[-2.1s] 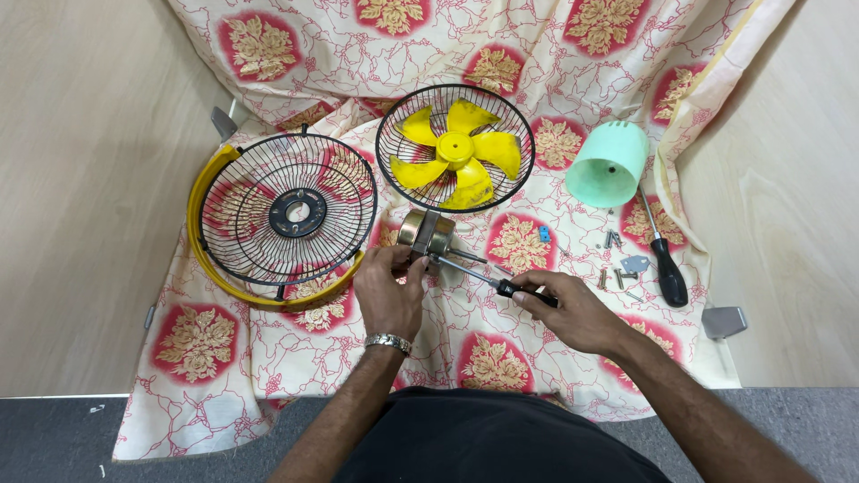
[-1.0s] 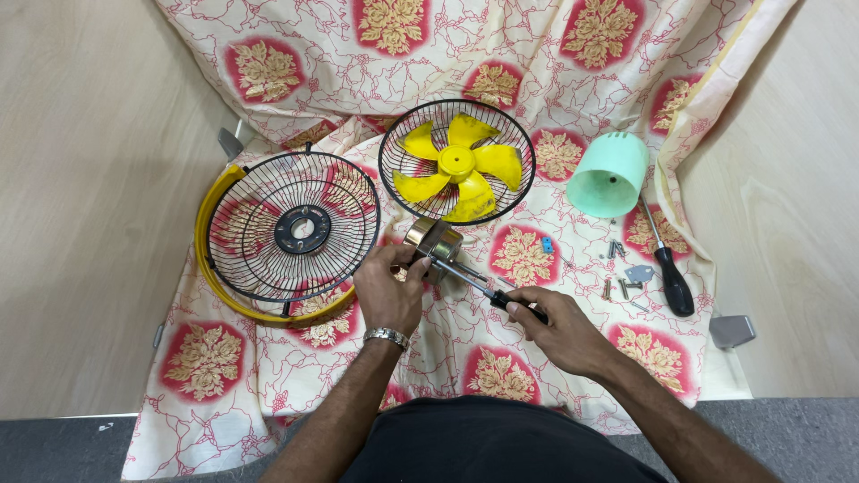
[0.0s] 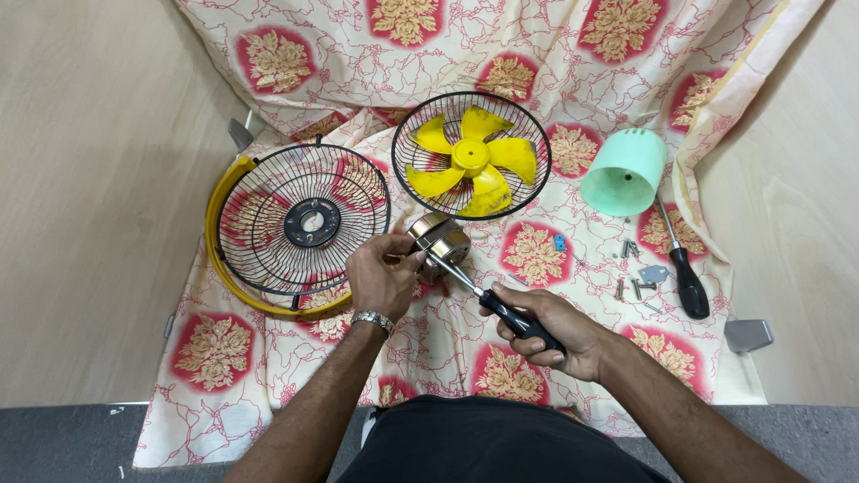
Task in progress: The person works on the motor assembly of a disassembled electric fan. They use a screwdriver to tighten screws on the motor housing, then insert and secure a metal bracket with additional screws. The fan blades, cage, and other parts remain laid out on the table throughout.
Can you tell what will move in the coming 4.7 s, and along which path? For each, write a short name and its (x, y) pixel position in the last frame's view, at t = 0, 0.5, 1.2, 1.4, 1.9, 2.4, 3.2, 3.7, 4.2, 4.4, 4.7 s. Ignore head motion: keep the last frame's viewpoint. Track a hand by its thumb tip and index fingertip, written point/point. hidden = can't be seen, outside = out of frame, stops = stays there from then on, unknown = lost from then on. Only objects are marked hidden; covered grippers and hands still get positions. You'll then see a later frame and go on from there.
metal fan motor: (440, 241) (440, 241) (437, 239) (435, 238) (424, 236) stops
black-handled screwdriver: (489, 301) (481, 304) (479, 295) (479, 295) (488, 258) (489, 256) (492, 266) (490, 266) (494, 266) (493, 262) (496, 253)
left hand: (417, 258)/(411, 244) (416, 255)/(411, 240) (442, 268)/(411, 226) (438, 267)/(407, 232) (444, 244)/(409, 213) (443, 246)/(411, 208) stops
right hand: (504, 287)/(489, 318) (493, 291)/(484, 330) (478, 299)/(477, 321) (481, 294)/(480, 324) (487, 274)/(507, 267) (492, 274)/(510, 275) (493, 281)/(505, 289) (484, 272)/(490, 279) (505, 259)/(497, 284) (493, 277)/(504, 277) (506, 269)/(512, 259)

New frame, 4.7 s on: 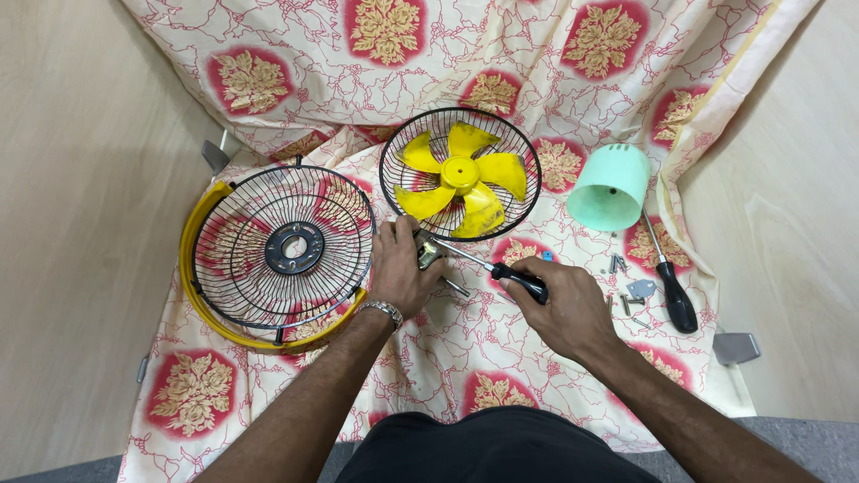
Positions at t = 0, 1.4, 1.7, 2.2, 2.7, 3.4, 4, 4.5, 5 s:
right hand: (506, 285)/(511, 275) (506, 289)/(511, 276) (502, 288)/(505, 288) (511, 272)/(500, 296) (501, 286)/(510, 281) (509, 269)/(502, 294) (505, 288)/(513, 284) (497, 287)/(508, 295) (504, 276)/(497, 301)

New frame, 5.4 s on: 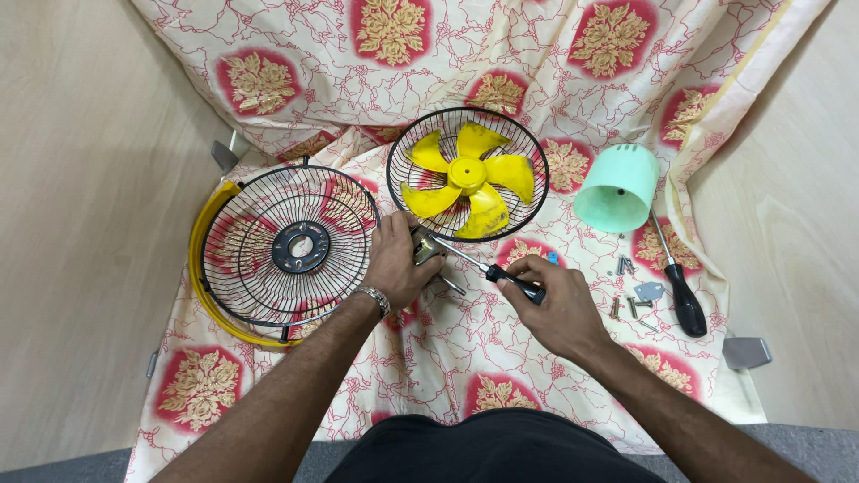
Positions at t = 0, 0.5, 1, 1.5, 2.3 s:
right hand: (504, 285)/(509, 277) (493, 281)/(504, 285) (493, 278)/(506, 289) (498, 262)/(490, 289) (496, 278)/(502, 284)

